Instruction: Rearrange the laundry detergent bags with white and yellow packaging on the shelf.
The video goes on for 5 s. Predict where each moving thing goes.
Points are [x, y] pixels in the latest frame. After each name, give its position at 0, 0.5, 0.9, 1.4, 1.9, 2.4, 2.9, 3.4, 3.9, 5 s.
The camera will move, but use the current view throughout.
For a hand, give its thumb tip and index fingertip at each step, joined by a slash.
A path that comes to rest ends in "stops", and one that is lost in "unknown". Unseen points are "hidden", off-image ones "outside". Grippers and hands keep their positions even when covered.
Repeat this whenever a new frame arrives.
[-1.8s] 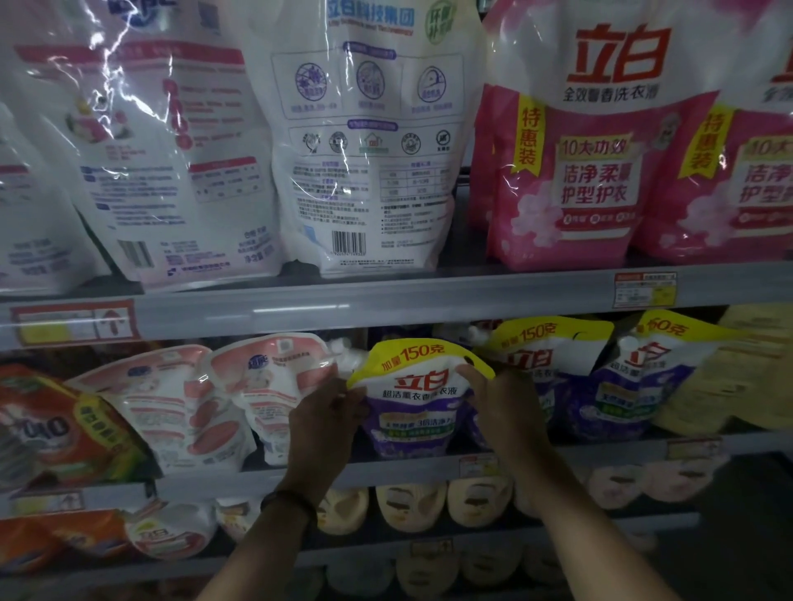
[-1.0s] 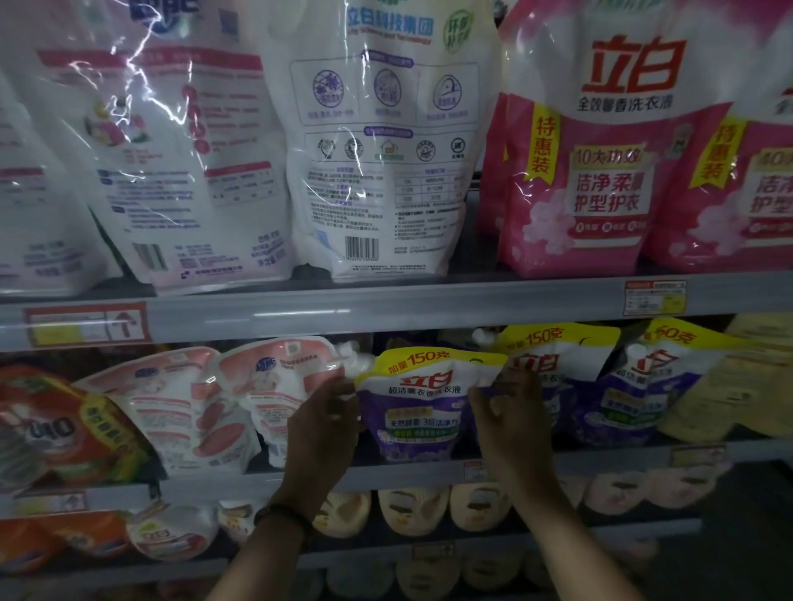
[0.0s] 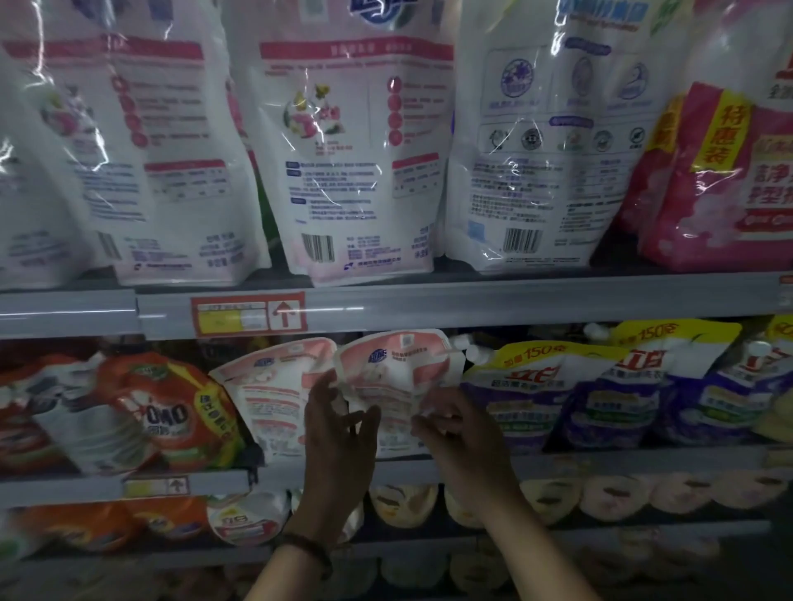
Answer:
small white and pink detergent pouch: [396, 387] [397, 392] [401, 395] [399, 395] [390, 389] [408, 390] [417, 429] [422, 414] [412, 403] [418, 398]
left hand: [373, 407]/[340, 373] [361, 392]/[353, 366] [355, 392]/[348, 378] [361, 382]/[371, 376] [380, 412]/[397, 405] [428, 428]/[431, 406] [366, 387]/[379, 390] [364, 396]/[369, 389] [358, 404]/[358, 390] [360, 398]/[359, 381]
right hand: [412, 418]/[422, 404] [396, 417]/[408, 385] [396, 424]/[406, 385] [383, 419]/[404, 363] [369, 402]/[390, 360] [419, 392]/[404, 402] [454, 386]/[440, 390] [469, 377]/[457, 373] [459, 373]/[465, 408] [461, 394]/[479, 393]

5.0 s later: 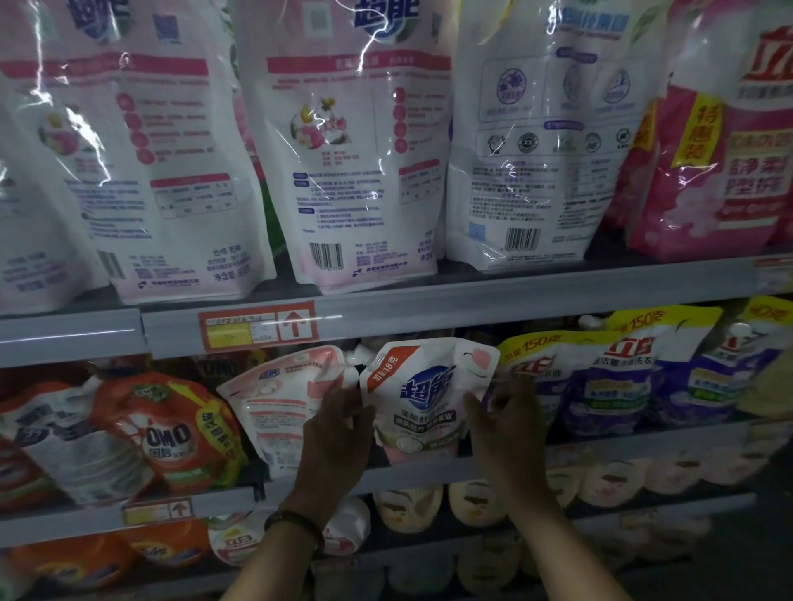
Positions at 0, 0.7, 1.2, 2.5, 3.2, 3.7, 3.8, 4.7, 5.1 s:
small white and pink detergent pouch: [283, 406] [283, 406] [286, 410] [259, 427] [246, 409] [269, 445] [270, 442] [285, 415] [282, 409]
left hand: [367, 403]/[364, 387] [273, 425]/[250, 412] [250, 409]/[243, 392] [215, 410]/[235, 412] [277, 449]/[277, 445] [261, 433]/[276, 414] [225, 420]/[234, 401] [232, 406]/[234, 418] [229, 404]/[229, 423]
right hand: [467, 392]/[484, 390] [359, 423]/[362, 429] [326, 441]/[323, 447] [244, 461]/[292, 388] [227, 414]/[233, 425] [299, 382]/[296, 377] [298, 386]/[294, 388] [333, 361]/[337, 364] [329, 360]/[339, 368]

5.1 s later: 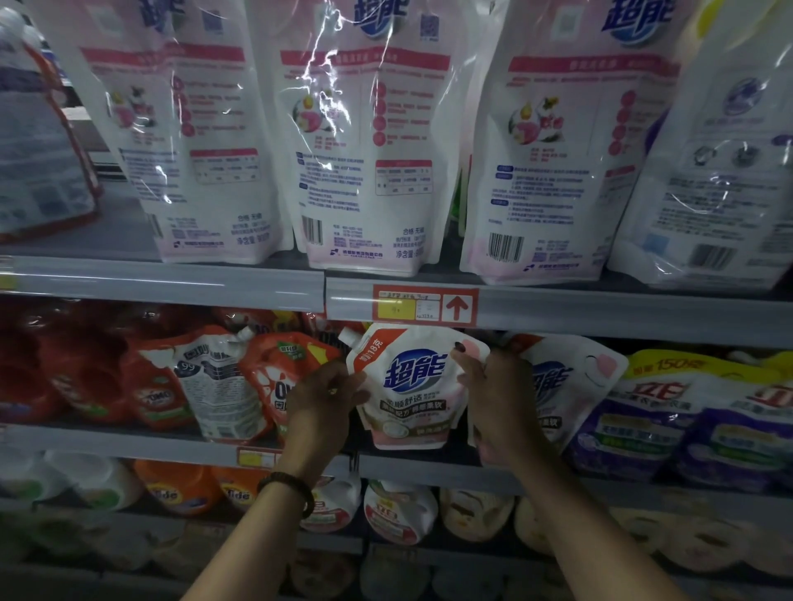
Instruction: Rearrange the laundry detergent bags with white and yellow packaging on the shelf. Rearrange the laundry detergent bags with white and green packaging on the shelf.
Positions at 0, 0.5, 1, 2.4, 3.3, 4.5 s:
small white and pink detergent pouch: [413, 387] [419, 392] [429, 384] hidden hidden hidden
large yellow, white and purple detergent bag: [719, 142] [719, 142] [719, 142] [719, 142] [719, 142] [769, 154]
left hand: [357, 374]/[356, 391] [365, 379]/[371, 383] [368, 383]/[372, 399] [584, 326]/[598, 333] outside/[718, 43] outside
right hand: [454, 350]/[459, 360] [456, 364]/[464, 370] [469, 363]/[469, 360] [650, 349]/[647, 349] outside outside

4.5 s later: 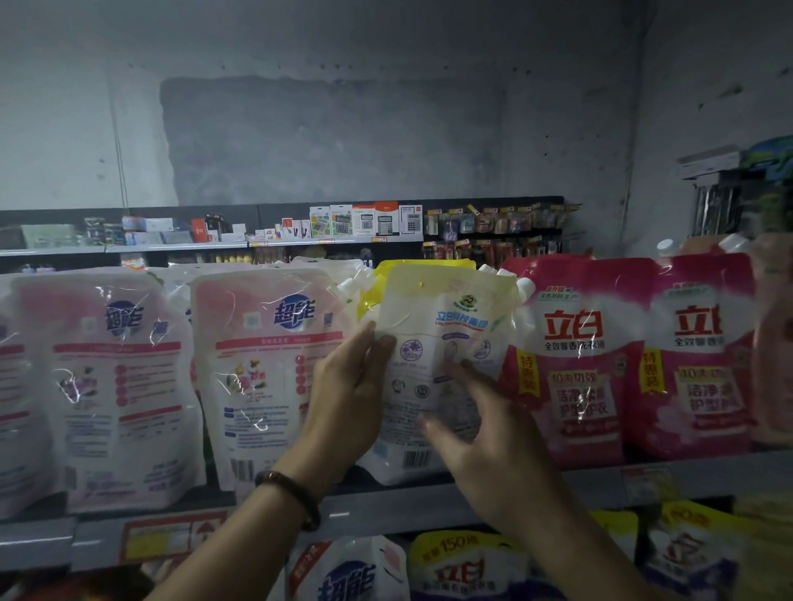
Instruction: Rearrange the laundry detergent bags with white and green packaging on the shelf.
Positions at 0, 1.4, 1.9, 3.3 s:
large yellow, white and purple detergent bag: [436, 369] [466, 345] [449, 350] [442, 367]
left hand: [391, 335]/[397, 358] [473, 416]/[483, 374] [442, 423]/[361, 341] [434, 422]/[412, 372]
right hand: [420, 410]/[427, 363] [491, 315]/[473, 325] [511, 283]/[493, 305] [506, 321]/[526, 342]

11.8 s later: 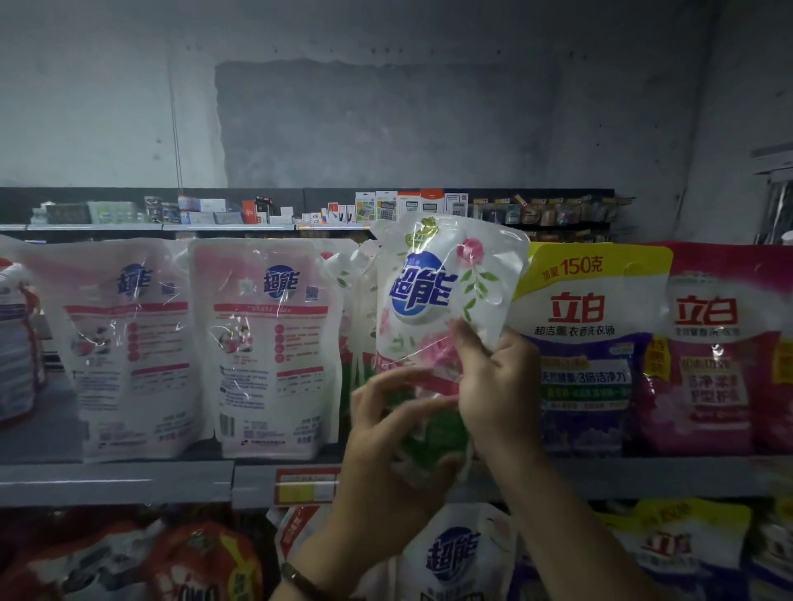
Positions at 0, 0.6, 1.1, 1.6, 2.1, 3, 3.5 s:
large white and green floral detergent bag: [436, 341] [417, 331] [423, 345] [430, 346] stops
left hand: [460, 447]/[456, 395] [419, 426]/[375, 374] [428, 427]/[376, 386] [441, 432]/[382, 382] [440, 432]/[388, 386] [390, 402]/[371, 383] [291, 404]/[279, 386]
right hand: [460, 317]/[453, 346] [458, 306]/[453, 325] [458, 332]/[498, 346] [491, 335]/[508, 316] [491, 338]/[514, 325] [424, 389]/[436, 382] [315, 393]/[323, 375]

